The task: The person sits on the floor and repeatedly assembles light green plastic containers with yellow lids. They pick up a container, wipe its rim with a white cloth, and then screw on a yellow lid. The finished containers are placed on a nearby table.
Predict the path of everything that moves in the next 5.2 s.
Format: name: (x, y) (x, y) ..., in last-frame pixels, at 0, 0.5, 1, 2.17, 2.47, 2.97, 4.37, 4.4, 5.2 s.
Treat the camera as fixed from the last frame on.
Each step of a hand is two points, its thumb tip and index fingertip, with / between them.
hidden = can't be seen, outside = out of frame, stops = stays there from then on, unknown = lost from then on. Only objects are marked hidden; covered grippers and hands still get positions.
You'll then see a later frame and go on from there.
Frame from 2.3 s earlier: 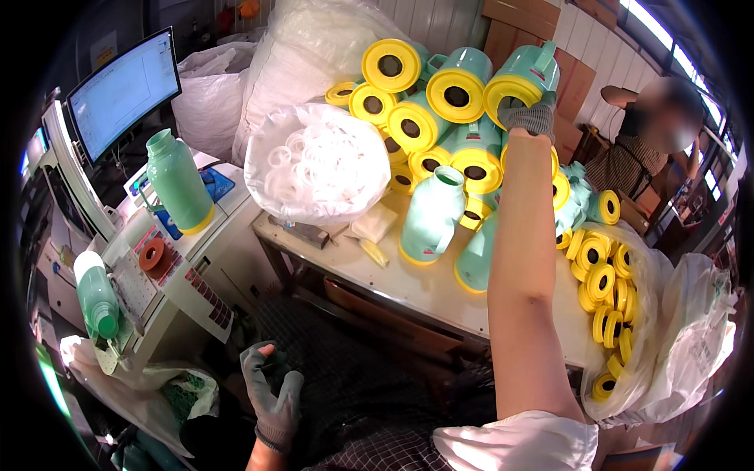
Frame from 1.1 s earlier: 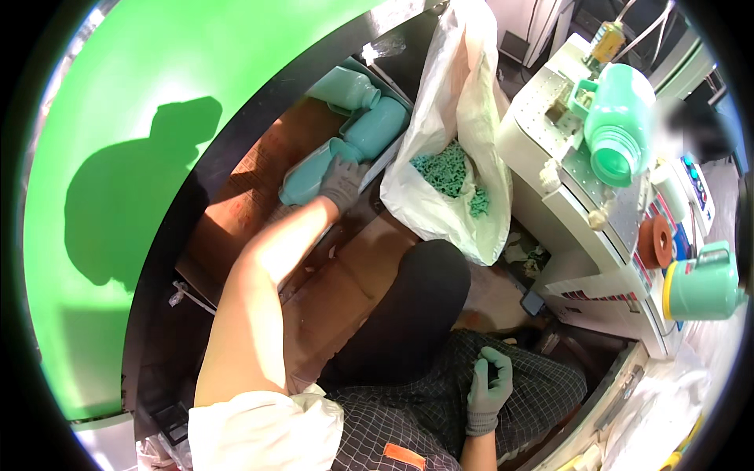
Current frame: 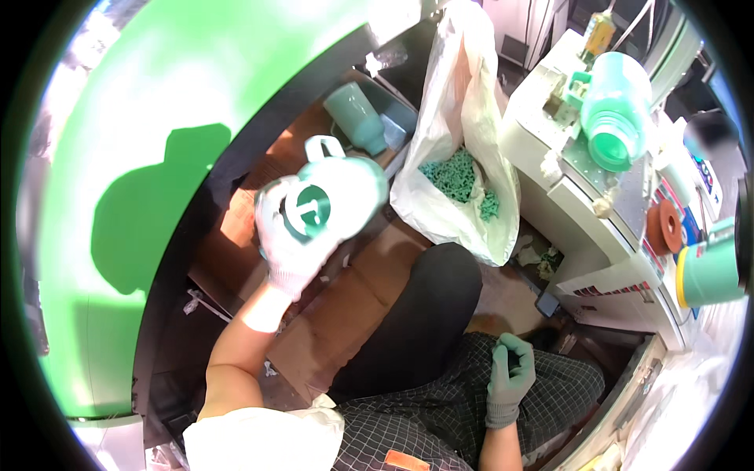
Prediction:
green thermos shell: (336, 198) (446, 429) (420, 437) (421, 443) (405, 433) outside (481, 446) (478, 446) (470, 445)
green plastic scrap piece: (307, 210) (526, 418) hidden (564, 453) (539, 291) hidden hidden hidden hidden
left hand: (336, 225)/(297, 187) (477, 452)/(559, 399) outside/(551, 444) (431, 470)/(468, 453) (417, 469)/(453, 453) (434, 469)/(514, 406) (487, 428)/(501, 404) (485, 428)/(497, 405) (492, 404)/(513, 389)
right hand: (493, 352)/(500, 340) (431, 456)/(489, 377) (494, 464)/(500, 450) (561, 453)/(570, 440) (543, 295)/(566, 267) (583, 433)/(586, 432) (494, 440)/(523, 410) (489, 445)/(520, 414) (476, 438)/(503, 434)

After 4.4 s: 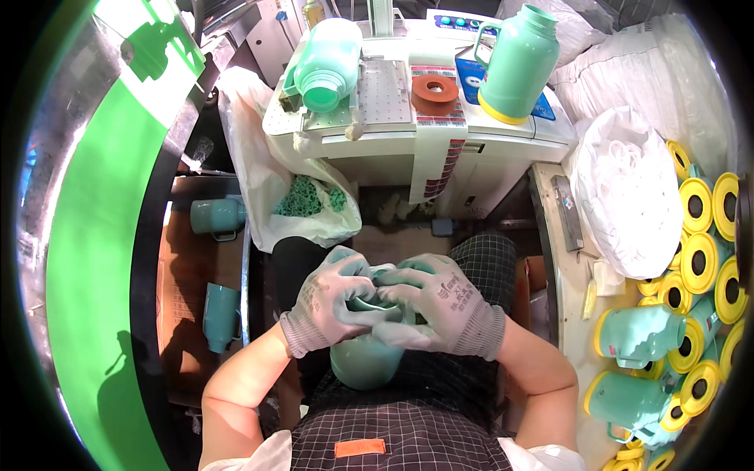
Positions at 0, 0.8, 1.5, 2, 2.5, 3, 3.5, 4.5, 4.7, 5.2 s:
green thermos shell: (328, 64) (328, 64) (328, 64) (328, 64) (328, 64) (328, 64) (328, 64) (260, 209) (343, 320) (353, 324)
green thermos shell: (368, 336) (359, 338) (439, 365) (531, 284) (521, 280) (511, 288) (506, 291) (428, 86) (318, 58) (330, 56)
small red and white sticker: hidden hidden hidden hidden (445, 184) (471, 248) (488, 261) hidden hidden hidden
left hand: (380, 325)/(368, 300) (360, 301)/(374, 282) (456, 337)/(458, 298) (442, 203)/(428, 181) (439, 193)/(436, 181) (460, 254)/(459, 249) (485, 258)/(478, 259) (294, 252)/(231, 205) (341, 288)/(328, 258) (348, 295)/(341, 264)
right hand: (386, 333)/(391, 294) (371, 334)/(390, 317) (491, 381)/(492, 341) (520, 349)/(573, 320) (506, 352)/(560, 321) (490, 355)/(548, 328) (483, 351)/(539, 331) (445, 152)/(480, 92) (332, 109)/(322, 62) (316, 112)/(307, 71)

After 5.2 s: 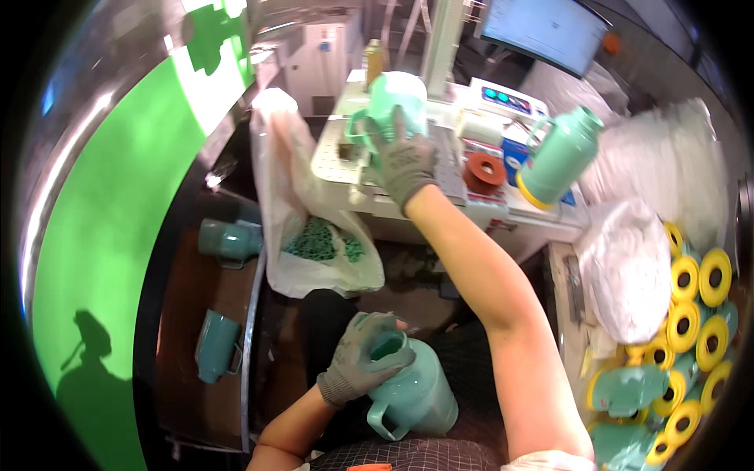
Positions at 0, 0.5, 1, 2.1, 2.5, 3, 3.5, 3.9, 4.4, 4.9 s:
green thermos shell: (412, 386) (397, 381) (420, 371) (414, 345) (413, 366) (435, 360) (469, 375) (472, 372) (490, 384) hidden
yellow round lid: hidden hidden hidden outside outside (545, 456) (541, 375) (547, 370) (539, 369) hidden
small red and white sticker: hidden hidden hidden hidden hidden (443, 370) (490, 364) (504, 370) hidden hidden
left hand: (399, 357)/(394, 327) (374, 330)/(384, 310) (457, 330)/(458, 317) (430, 316)/(441, 296) (444, 328)/(441, 308) (385, 316)/(402, 318) (405, 356)/(420, 354) (396, 350)/(393, 344) (436, 409)/(446, 366) (484, 368)/(496, 336)
right hand: (373, 168)/(371, 123) (515, 382)/(542, 365) outside outside outside (564, 447)/(564, 441) (531, 405)/(550, 367) (548, 392)/(555, 361) (543, 385)/(536, 366) unknown

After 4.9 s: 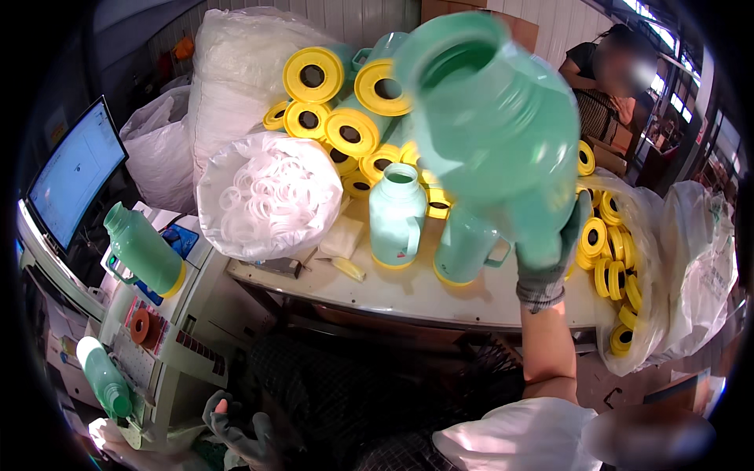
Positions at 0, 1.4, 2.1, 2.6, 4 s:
left hand: (253, 418)/(218, 402) (275, 436)/(246, 430) outside outside (306, 467)/(263, 436)
right hand: (574, 198)/(547, 170) (403, 299)/(398, 286) (316, 450)/(304, 449) outside/(211, 445) (277, 403)/(280, 400)

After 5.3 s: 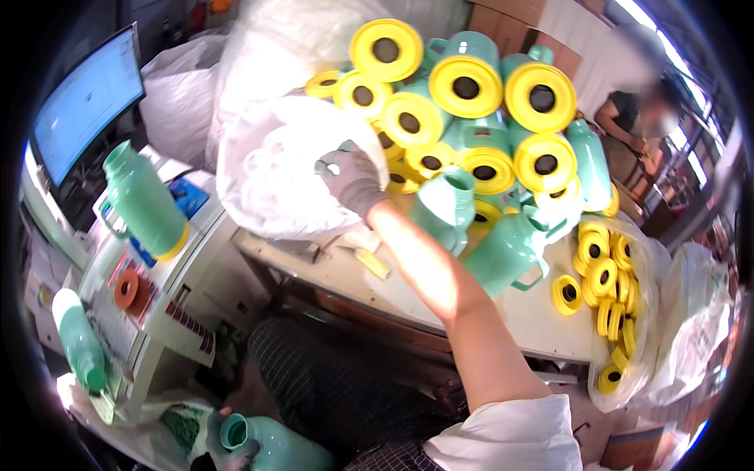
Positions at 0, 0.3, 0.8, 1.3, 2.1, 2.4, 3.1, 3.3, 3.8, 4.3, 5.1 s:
green thermos shell: (277, 447) (282, 431) (291, 446) (296, 452) (288, 466) (278, 452) (306, 323) (309, 322) (302, 337) (303, 350) (310, 332)
white strip of red labels: (183, 330) (183, 330) (183, 330) (183, 330) (183, 330) (183, 330) (182, 315) (198, 330) (193, 325) stops
small red and white sticker: hidden hidden hidden hidden hidden hidden hidden hidden (209, 346) (271, 353) (285, 307)
left hand: (255, 444)/(226, 409) (255, 420)/(229, 387) (249, 430)/(231, 420) (244, 434)/(238, 428) (231, 442)/(229, 418) (262, 422)/(244, 400) (205, 338)/(201, 336) (233, 354)/(209, 350) (215, 354)/(204, 352) (263, 365)/(261, 360) (188, 393)/(162, 394)
right hand: (319, 172)/(323, 168) (320, 134)/(320, 142) (242, 433)/(235, 410) (260, 458)/(245, 434) (251, 467)/(252, 444) (294, 451)/(286, 427) (384, 346)/(392, 293) (374, 362)/(387, 304) (359, 382)/(375, 315) (361, 392)/(365, 345) (366, 379)/(377, 316)

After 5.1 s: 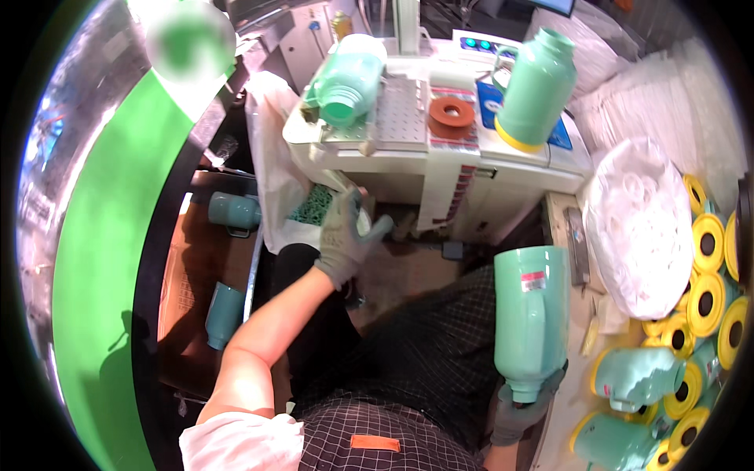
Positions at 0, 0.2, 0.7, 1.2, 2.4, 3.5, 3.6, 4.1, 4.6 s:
green thermos shell: (350, 79) (342, 78) (226, 155) (302, 335) (414, 354) (395, 353) (398, 353) (398, 346) (388, 343)
green thermos shell: (530, 320) (535, 274) (458, 109) (351, 73) (348, 82) stops
small red and white sticker: (533, 280) (532, 225) (399, 67) hidden hidden hidden hidden hidden hidden
left hand: (387, 222)/(366, 196) (341, 137)/(343, 102) (276, 238)/(221, 223) (326, 345)/(316, 280) (365, 308)/(380, 292) (399, 366)/(419, 303) (400, 366)/(420, 303) (401, 385)/(425, 315) (396, 367)/(416, 302)
right hand: (498, 385)/(559, 367) (507, 359)/(576, 335) (472, 190)/(498, 135) (362, 117)/(341, 89) (458, 305)/(499, 278) (470, 315)/(505, 286) stops

